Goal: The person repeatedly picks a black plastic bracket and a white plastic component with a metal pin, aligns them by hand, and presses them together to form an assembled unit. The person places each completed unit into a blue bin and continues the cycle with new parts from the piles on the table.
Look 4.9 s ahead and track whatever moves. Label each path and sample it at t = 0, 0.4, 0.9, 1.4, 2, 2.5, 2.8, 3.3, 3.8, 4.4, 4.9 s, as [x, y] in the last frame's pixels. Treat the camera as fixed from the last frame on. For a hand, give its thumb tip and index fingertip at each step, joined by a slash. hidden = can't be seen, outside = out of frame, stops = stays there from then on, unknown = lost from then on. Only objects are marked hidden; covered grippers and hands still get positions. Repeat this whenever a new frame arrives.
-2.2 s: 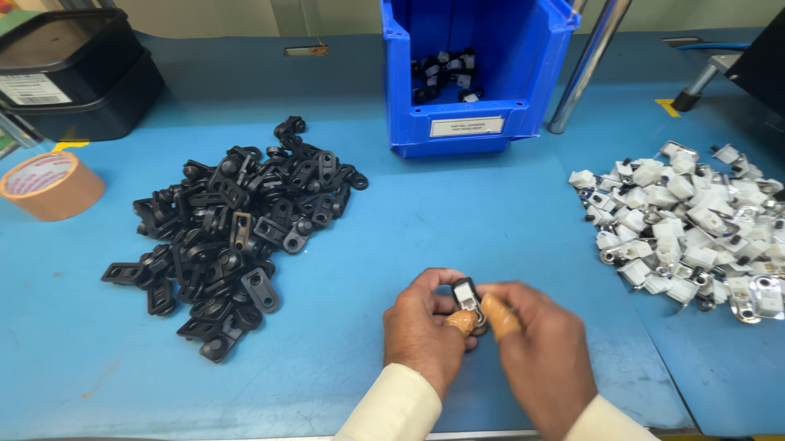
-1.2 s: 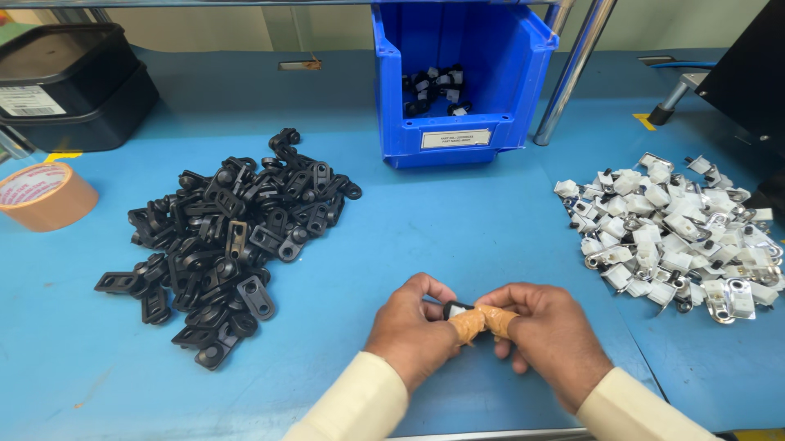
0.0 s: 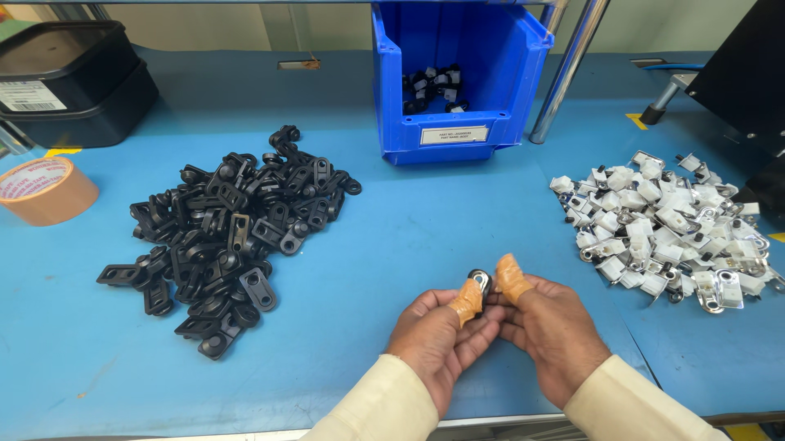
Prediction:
black and white bracket assembly: [478, 285] [483, 297] [491, 311] [488, 299] [489, 299] [487, 296] [490, 300] [496, 316] [455, 105] stops
black plastic bracket: [293, 238] [293, 238] [293, 238] [293, 238] [293, 238] [293, 238] [293, 238] [293, 238] [293, 238] [293, 238] [314, 215]
white plastic component with metal pin: [562, 185] [562, 185] [562, 185] [562, 185] [562, 185] [562, 185] [562, 185] [562, 185] [562, 185] [562, 185] [503, 219]
left hand: [471, 300]/[468, 295] [486, 314]/[476, 303] [510, 319]/[482, 308] [495, 308]/[480, 297] [486, 307]/[484, 295] [501, 312]/[477, 290] [478, 321]/[457, 271] [479, 331]/[470, 305] [420, 309]/[419, 299] [363, 269]/[358, 260] [325, 217]/[313, 201]
right hand: [505, 267]/[487, 292] [512, 281]/[495, 285] [509, 284]/[504, 292] [519, 293]/[502, 267] [519, 307]/[505, 265] [512, 291]/[497, 275] [508, 286]/[493, 279] [505, 296]/[492, 305] [481, 265]/[476, 261] [572, 174]/[578, 153] [501, 224]/[507, 205]

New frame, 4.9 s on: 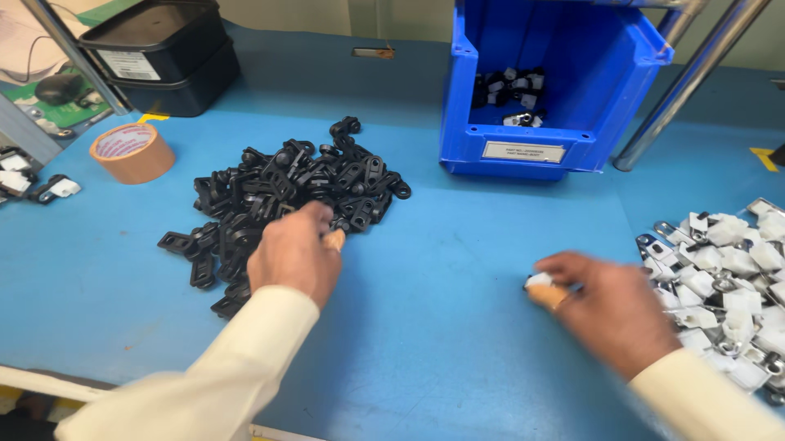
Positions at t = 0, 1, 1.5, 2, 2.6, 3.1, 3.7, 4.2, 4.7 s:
black plastic bracket: [336, 228] [438, 290] [519, 333] [541, 345] [540, 342] [544, 343] [547, 338] [542, 336] [551, 343]
white plastic component with metal pin: [538, 283] [546, 303] [565, 306] [561, 322] [555, 319] [551, 320] [555, 313] stops
left hand: [332, 245]/[324, 224] [447, 313]/[440, 279] [517, 319]/[502, 311] [533, 335]/[519, 333] [524, 314]/[525, 325] [525, 314]/[528, 320] [528, 334]/[531, 334] [524, 308]/[538, 323] [533, 338]/[544, 340]
right hand: [536, 288]/[548, 266] [543, 321]/[548, 283] [568, 322]/[564, 298] [557, 331]/[568, 308] [556, 338]/[564, 302] [555, 330]/[554, 301] [568, 327]/[552, 301] [579, 337]/[559, 298] [564, 319]/[561, 302]

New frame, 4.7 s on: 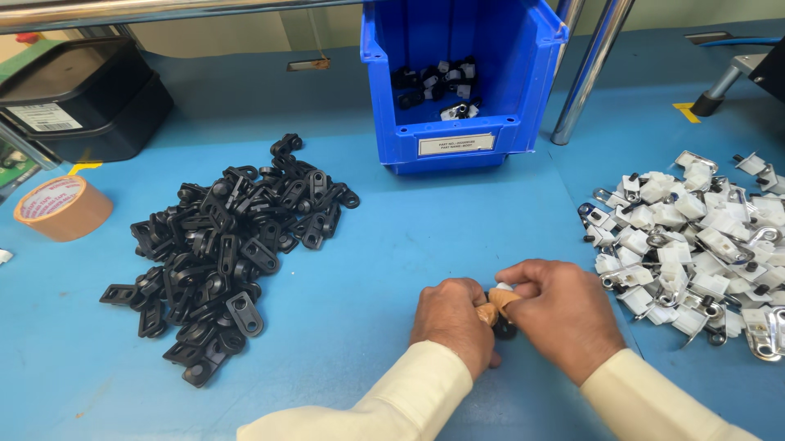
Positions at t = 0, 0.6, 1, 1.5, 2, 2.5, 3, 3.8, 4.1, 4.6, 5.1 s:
black plastic bracket: [502, 322] [498, 308] [495, 311] [478, 309] [480, 320] [477, 315] [464, 307] [449, 298] [449, 312] [454, 307] [454, 298]
white plastic component with metal pin: [503, 292] [503, 299] [499, 304] [475, 302] [478, 314] [473, 310] [462, 303] [442, 294] [442, 305] [448, 304] [451, 299]
left hand: [477, 321]/[487, 322] [506, 313]/[488, 321] [512, 323]/[478, 289] [487, 326]/[466, 290] [480, 338]/[477, 305] [474, 333]/[465, 301] [466, 325]/[453, 298] [447, 315]/[435, 295] [432, 320]/[441, 297] [431, 312]/[444, 302] [427, 306]/[438, 298]
right hand: [506, 297]/[504, 280] [519, 291]/[510, 290] [513, 296]/[505, 289] [500, 296]/[495, 301] [517, 327]/[494, 319] [505, 329]/[496, 328] [502, 325]/[491, 323] [487, 309]/[473, 311] stops

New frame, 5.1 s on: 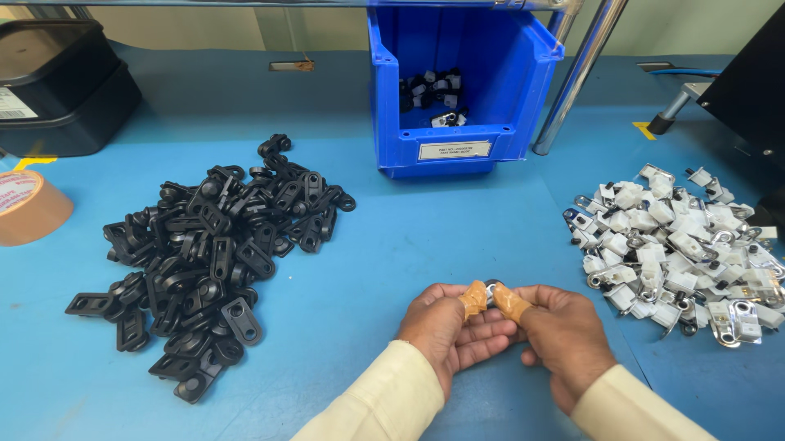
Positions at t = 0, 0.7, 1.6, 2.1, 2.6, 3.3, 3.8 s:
black plastic bracket: [489, 293] [485, 297] [513, 324] [540, 330] [549, 317] [547, 319] [555, 320]
white plastic component with metal pin: [486, 294] [482, 297] [509, 322] [533, 322] [543, 310] [532, 312] [540, 309]
left hand: [469, 301]/[476, 294] [472, 300]/[473, 297] [518, 336]/[500, 315] [538, 340]/[529, 296] [549, 321]/[539, 301] [538, 325]/[528, 286] [540, 314]/[538, 304]
right hand: [515, 304]/[502, 306] [514, 315]/[497, 304] [535, 323]/[522, 319] [558, 325]/[551, 329] [578, 323]/[562, 316] [568, 321]/[546, 296] [567, 315]/[547, 299]

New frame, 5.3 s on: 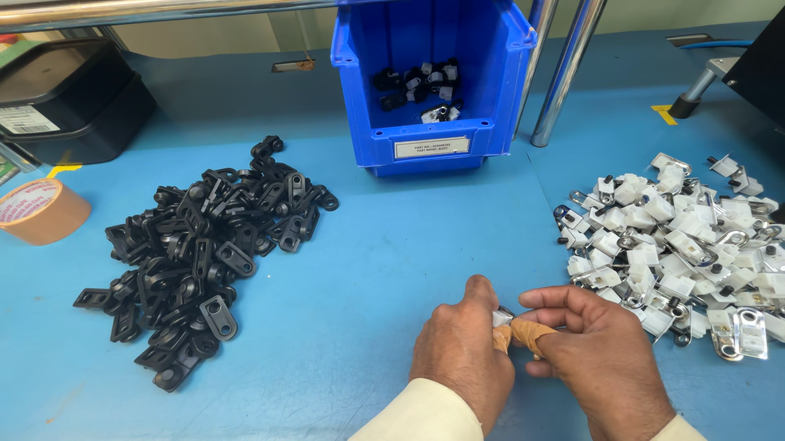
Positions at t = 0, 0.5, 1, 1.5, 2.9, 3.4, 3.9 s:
black plastic bracket: [505, 320] [512, 329] [517, 336] [522, 344] [513, 329] [508, 339] [501, 345]
white plastic component with metal pin: [500, 320] [509, 326] [513, 333] [517, 340] [504, 325] [500, 333] [495, 341]
left hand: [483, 348]/[487, 310] [488, 356]/[496, 322] [504, 364]/[506, 331] [506, 359]/[515, 334] [513, 335]/[505, 312] [502, 355]/[500, 327] [503, 353]/[492, 337]
right hand: [535, 340]/[530, 307] [527, 323]/[525, 310] [523, 330]/[542, 328] [536, 338]/[542, 324] [544, 348]/[535, 333] [532, 351]/[523, 334] [524, 363]/[515, 323]

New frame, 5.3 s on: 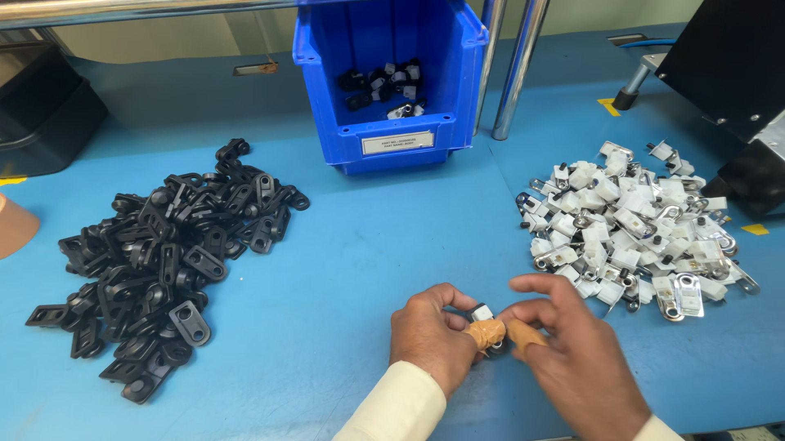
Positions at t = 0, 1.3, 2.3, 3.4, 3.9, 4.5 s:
black plastic bracket: [486, 322] [473, 315] [466, 316] hidden hidden hidden
white plastic component with metal pin: [482, 315] [470, 317] [464, 318] hidden hidden hidden
black plastic bracket: hidden hidden hidden [272, 228] [330, 263] [328, 263]
black plastic bracket: hidden hidden hidden [291, 215] [318, 238] [318, 238]
white plastic component with metal pin: hidden hidden hidden hidden [546, 180] [513, 164]
left hand: [475, 342]/[472, 314] [449, 322]/[450, 315] [461, 353]/[449, 303] [271, 249]/[267, 220] [308, 274]/[294, 224] [323, 284]/[318, 249]
right hand: [522, 335]/[523, 294] [492, 322]/[489, 289] [489, 311]/[480, 306] [498, 320]/[490, 302] [535, 193]/[537, 179] [500, 177]/[515, 162]

